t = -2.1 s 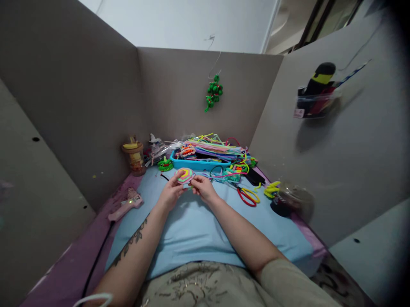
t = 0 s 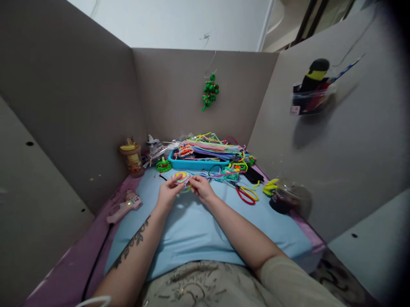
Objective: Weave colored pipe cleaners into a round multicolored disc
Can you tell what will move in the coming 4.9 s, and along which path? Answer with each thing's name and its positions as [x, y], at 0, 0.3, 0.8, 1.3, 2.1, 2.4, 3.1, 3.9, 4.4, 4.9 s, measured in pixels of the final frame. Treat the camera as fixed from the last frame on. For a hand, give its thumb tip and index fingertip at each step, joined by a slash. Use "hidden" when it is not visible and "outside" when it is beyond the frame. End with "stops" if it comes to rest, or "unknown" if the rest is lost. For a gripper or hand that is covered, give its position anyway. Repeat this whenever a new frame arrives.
multicolored woven pipe cleaner disc: [182, 177] [181, 177] [182, 176] [183, 176] [176, 175] [173, 175] [172, 177] [174, 169] [176, 168] [173, 157]
lilac pipe cleaner: hidden hidden hidden hidden hidden hidden hidden [211, 167] [203, 174] [209, 179]
left hand: [186, 184]/[182, 176] [186, 183]/[182, 177] [186, 183]/[182, 178] [186, 184]/[183, 180] [179, 179]/[168, 170] [174, 178]/[166, 173] [171, 179]/[164, 175] [176, 172]/[163, 169] [178, 172]/[165, 167] [176, 159]/[165, 157]
right hand: [190, 179]/[189, 183] [188, 180]/[189, 183] [188, 181]/[189, 183] [191, 180]/[193, 183] [203, 149]/[203, 151] [207, 145]/[207, 145] [216, 143]/[214, 143] [225, 172]/[222, 169] [219, 182]/[213, 182] [192, 176]/[188, 173]

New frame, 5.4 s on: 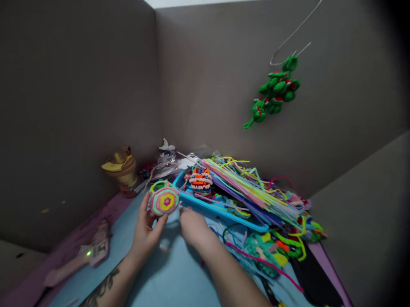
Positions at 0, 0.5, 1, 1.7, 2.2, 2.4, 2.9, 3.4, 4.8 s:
multicolored woven pipe cleaner disc: [165, 200] [160, 208] [117, 260] [156, 276] [166, 271] [161, 272] [161, 278] [162, 274] [165, 263]
lilac pipe cleaner: [230, 274] [240, 293] outside outside outside outside outside outside outside
left hand: [170, 217]/[148, 192] [163, 221]/[151, 198] [107, 292]/[109, 242] [143, 306]/[155, 257] [150, 289]/[152, 249] [143, 283]/[144, 255] [154, 300]/[159, 285] [156, 294]/[162, 285] [158, 285]/[163, 278]
right hand: [185, 230]/[180, 215] [186, 238]/[181, 231] [168, 267]/[165, 258] [175, 303]/[176, 292] [176, 301]/[178, 289] [172, 301]/[171, 295] [171, 294]/[169, 291] [165, 293]/[165, 288] [168, 287]/[167, 288]

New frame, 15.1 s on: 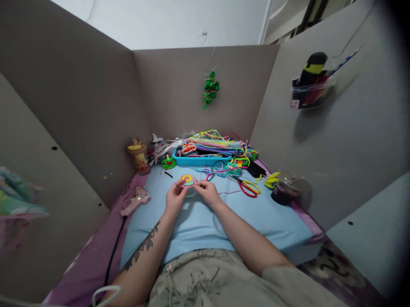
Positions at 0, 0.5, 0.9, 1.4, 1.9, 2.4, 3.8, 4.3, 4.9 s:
multicolored woven pipe cleaner disc: [187, 180] [186, 180] [186, 181] [186, 182] [189, 179] [189, 179] [176, 174] [179, 174] [182, 174]
lilac pipe cleaner: [222, 193] [220, 193] [220, 193] [219, 193] [221, 193] [221, 193] [202, 164] [201, 162] [184, 186]
left hand: [188, 187]/[185, 180] [188, 187]/[182, 179] [191, 190]/[183, 178] [189, 191]/[182, 179] [178, 191]/[171, 180] [176, 186]/[172, 180] [177, 176]/[174, 172] [180, 178]/[178, 174] [183, 180]/[182, 176]
right hand: [194, 185]/[193, 188] [194, 186]/[193, 189] [193, 186]/[192, 188] [193, 186]/[192, 189] [195, 184]/[195, 187] [196, 183]/[195, 186] [208, 167]/[206, 168] [205, 167]/[206, 167] [188, 184]/[189, 182]

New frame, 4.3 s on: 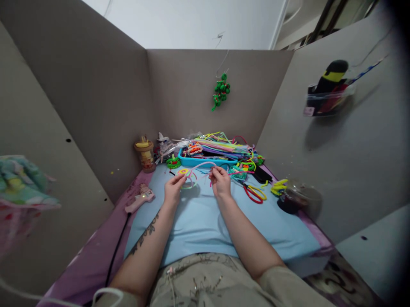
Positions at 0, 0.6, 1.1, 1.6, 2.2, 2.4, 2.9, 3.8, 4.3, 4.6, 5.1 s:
multicolored woven pipe cleaner disc: [185, 174] [188, 174] [189, 174] [173, 170] [188, 173] [188, 173] [188, 173] [189, 169] [189, 170] stops
lilac pipe cleaner: [209, 164] [190, 186] [196, 182] [189, 198] [192, 193] [192, 195] [185, 203] [188, 204] [192, 202] [197, 200] [196, 201]
left hand: [186, 178]/[184, 175] [190, 181]/[188, 177] [194, 186]/[196, 182] [180, 177]/[178, 172] [189, 180]/[186, 175] [190, 181]/[188, 176] [192, 182]/[189, 177] [193, 175]/[191, 168] [194, 177]/[192, 172] stops
right hand: [213, 169]/[213, 169] [195, 185]/[195, 183] [195, 185]/[195, 178] [191, 203]/[187, 194] [197, 181]/[196, 181] [197, 182]/[197, 182] [198, 181]/[198, 179] [199, 173]/[197, 173] [198, 175]/[197, 174] stops

